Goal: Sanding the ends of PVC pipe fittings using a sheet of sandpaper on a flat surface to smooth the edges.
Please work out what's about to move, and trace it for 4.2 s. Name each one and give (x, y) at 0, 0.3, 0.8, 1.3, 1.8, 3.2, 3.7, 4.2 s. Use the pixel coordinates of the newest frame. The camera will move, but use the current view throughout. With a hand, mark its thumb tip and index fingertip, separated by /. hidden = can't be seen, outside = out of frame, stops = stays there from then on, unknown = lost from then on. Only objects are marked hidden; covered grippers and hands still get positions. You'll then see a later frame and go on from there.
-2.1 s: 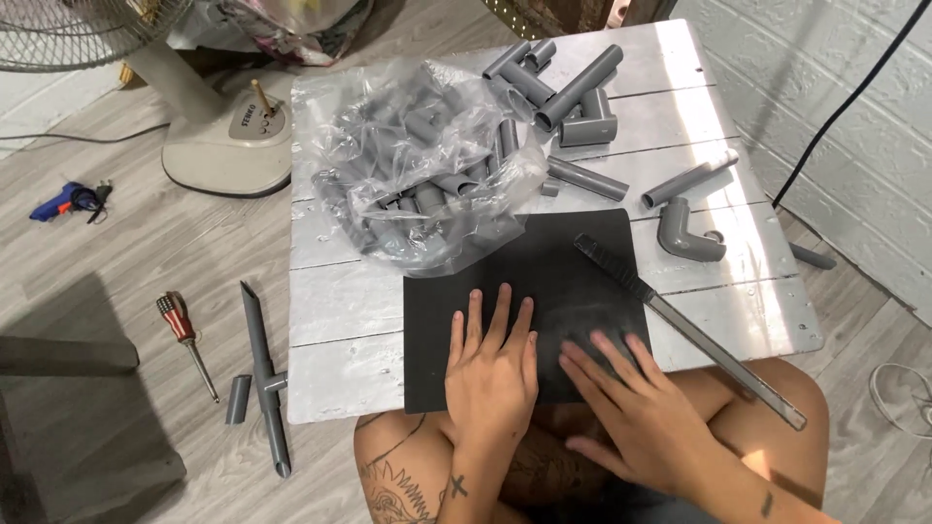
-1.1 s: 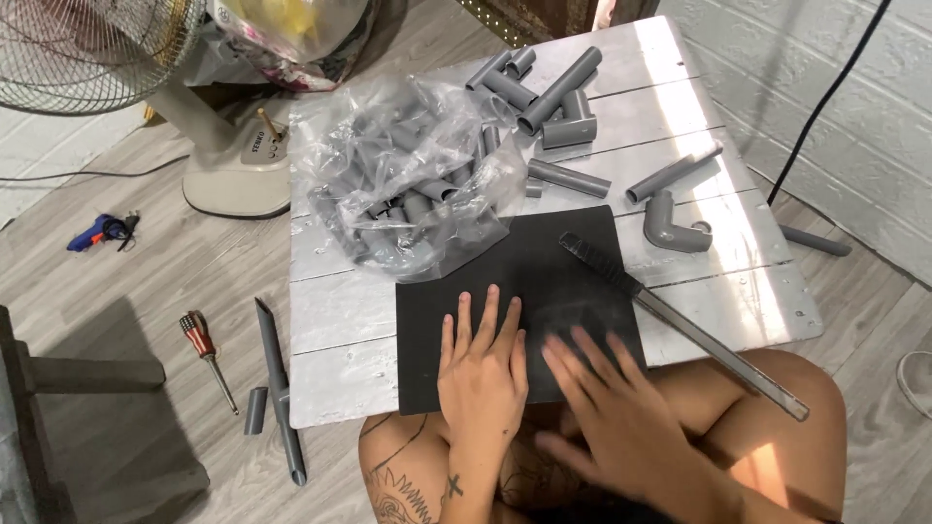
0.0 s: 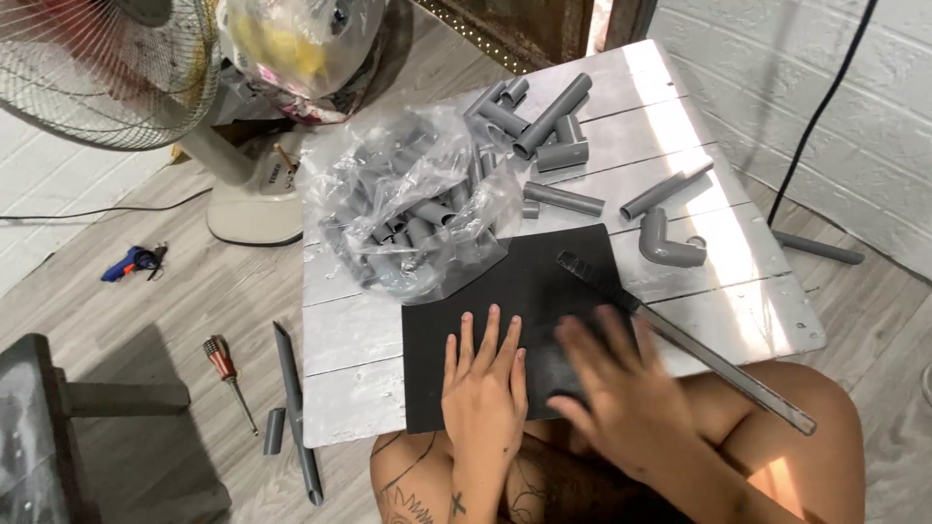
right hand: (551, 418)/(561, 342) (550, 423)/(558, 348) (554, 452)/(567, 367) (571, 421)/(587, 343) (557, 417)/(559, 344) (569, 411)/(583, 336) (545, 466)/(551, 377) (553, 409)/(562, 337)

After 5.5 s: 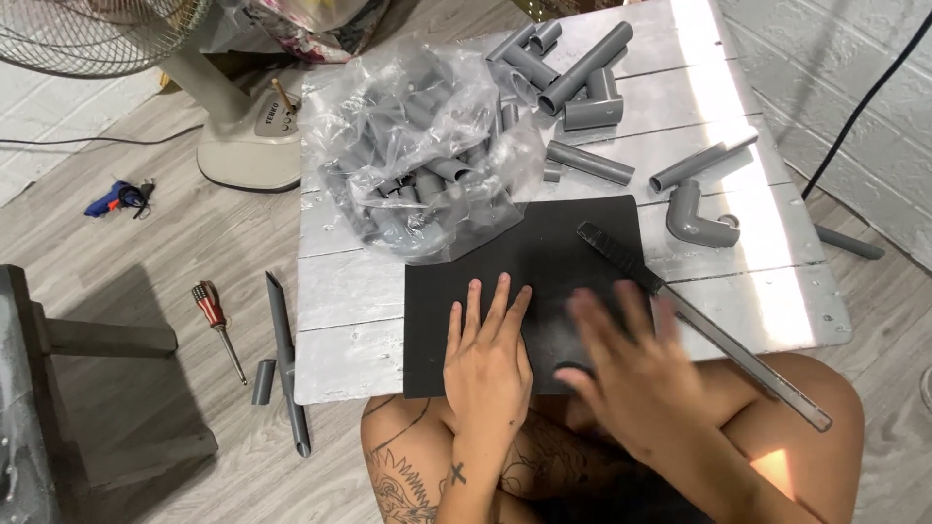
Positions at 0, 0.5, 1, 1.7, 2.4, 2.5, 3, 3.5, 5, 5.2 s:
small gray PVC ring: (572, 370) hidden hidden hidden hidden hidden hidden hidden (597, 338) (597, 338)
right hand: (557, 387)/(573, 315) (552, 422)/(584, 346) (553, 401)/(593, 319) (544, 421)/(582, 339) (535, 419)/(554, 336) (547, 384)/(568, 308) (532, 429)/(570, 339) (552, 401)/(595, 320) (599, 365)/(598, 295) (617, 356)/(620, 309)

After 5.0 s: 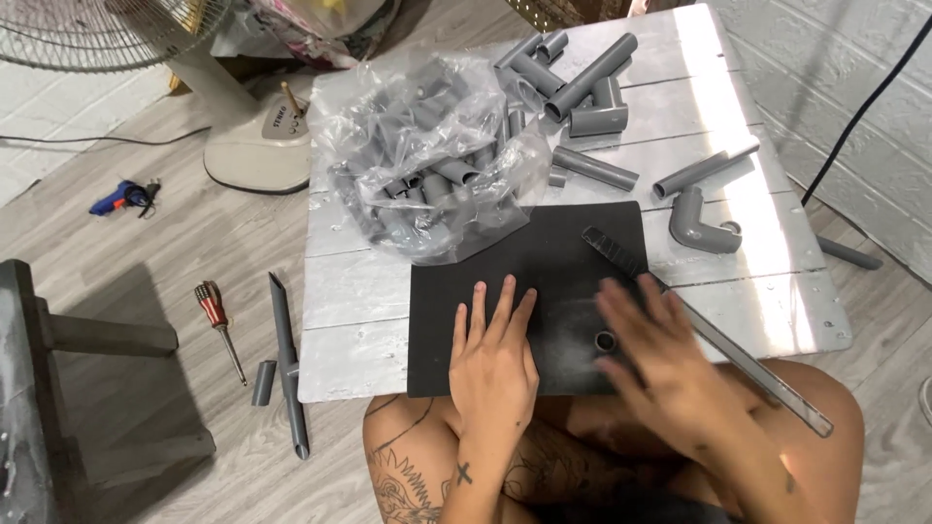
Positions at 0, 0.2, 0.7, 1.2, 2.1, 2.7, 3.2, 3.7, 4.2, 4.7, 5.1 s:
right hand: (601, 368)/(600, 299) (619, 359)/(622, 314) (599, 364)/(608, 308) (554, 402)/(559, 324) (574, 394)/(607, 321) (556, 372)/(577, 304) (572, 411)/(604, 333) (547, 400)/(563, 322) (574, 407)/(603, 331) (545, 409)/(560, 331) (541, 386)/(563, 311)

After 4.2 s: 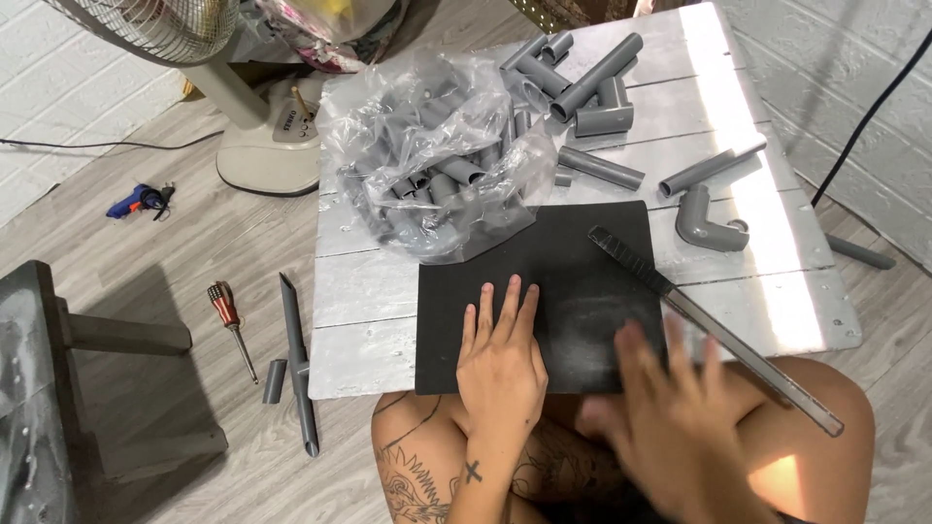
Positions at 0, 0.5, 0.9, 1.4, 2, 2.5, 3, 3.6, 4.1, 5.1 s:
left hand: (522, 331)/(534, 288) (524, 331)/(534, 288) (524, 331)/(534, 288) (522, 331)/(534, 287) (526, 330)/(534, 289) (531, 328)/(536, 289) (473, 310)/(493, 333) (478, 323)/(490, 299) (490, 320)/(502, 332) (509, 312)/(510, 356)
right hand: (580, 407)/(609, 331) (552, 409)/(566, 331) (548, 386)/(569, 311) (590, 409)/(617, 328) (571, 378)/(587, 310) (572, 426)/(602, 338) (543, 408)/(557, 335) (571, 410)/(602, 329) (544, 393)/(562, 318) (549, 405)/(562, 335)

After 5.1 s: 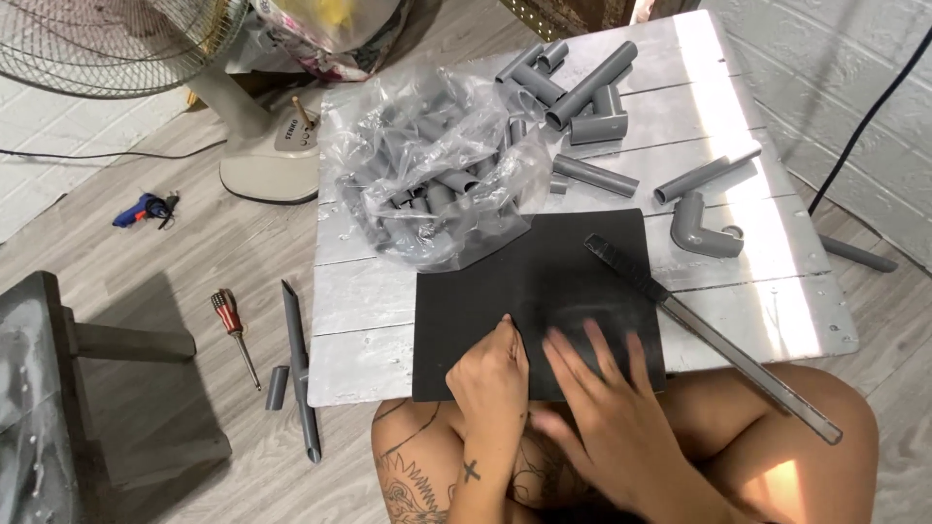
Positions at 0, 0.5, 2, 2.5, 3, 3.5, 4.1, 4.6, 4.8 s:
small gray PVC ring: hidden hidden (597, 358) (633, 428) (666, 507) (667, 512) (668, 519) outside outside
left hand: (505, 321)/(505, 366) (503, 321)/(507, 364) (521, 332)/(514, 372) (643, 453)/(625, 415) outside/(686, 511) outside outside/(686, 517) outside outside
right hand: (545, 414)/(557, 344) (578, 389)/(598, 325) (610, 364)/(596, 360) (647, 436)/(640, 414) (707, 499)/(664, 472) (769, 522)/(697, 507) (682, 505)/(674, 477) (681, 511)/(659, 500) (679, 515)/(661, 493)

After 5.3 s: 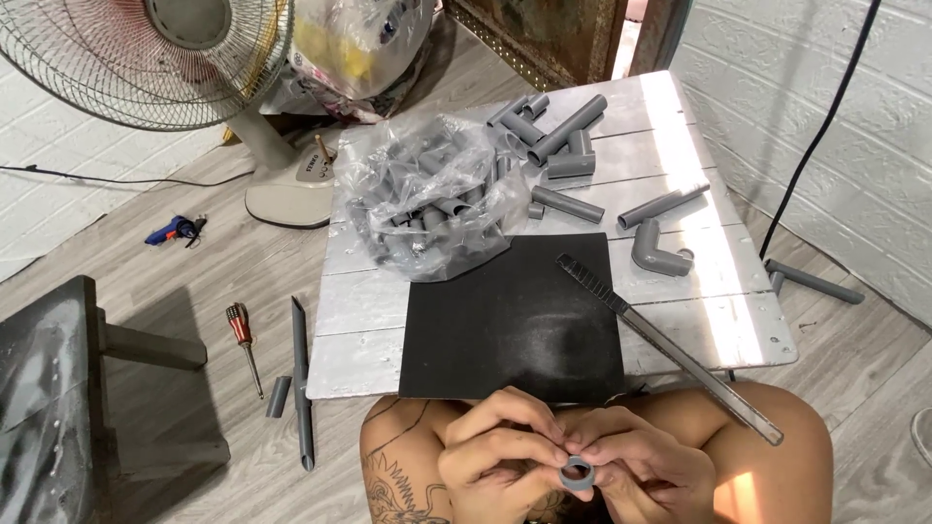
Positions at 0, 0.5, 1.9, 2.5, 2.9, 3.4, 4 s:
small gray PVC ring: (577, 473) (573, 471) (561, 453) (564, 337) hidden hidden hidden
left hand: (578, 473)/(565, 453) (566, 458)/(570, 445) (564, 453)/(558, 434) (488, 343)/(511, 318) (517, 329)/(518, 306) stops
right hand: (603, 470)/(585, 462) (593, 472)/(589, 466) (577, 441)/(571, 450) (575, 350)/(567, 344) (570, 388)/(563, 333) (575, 430)/(576, 339) (546, 402)/(553, 324)

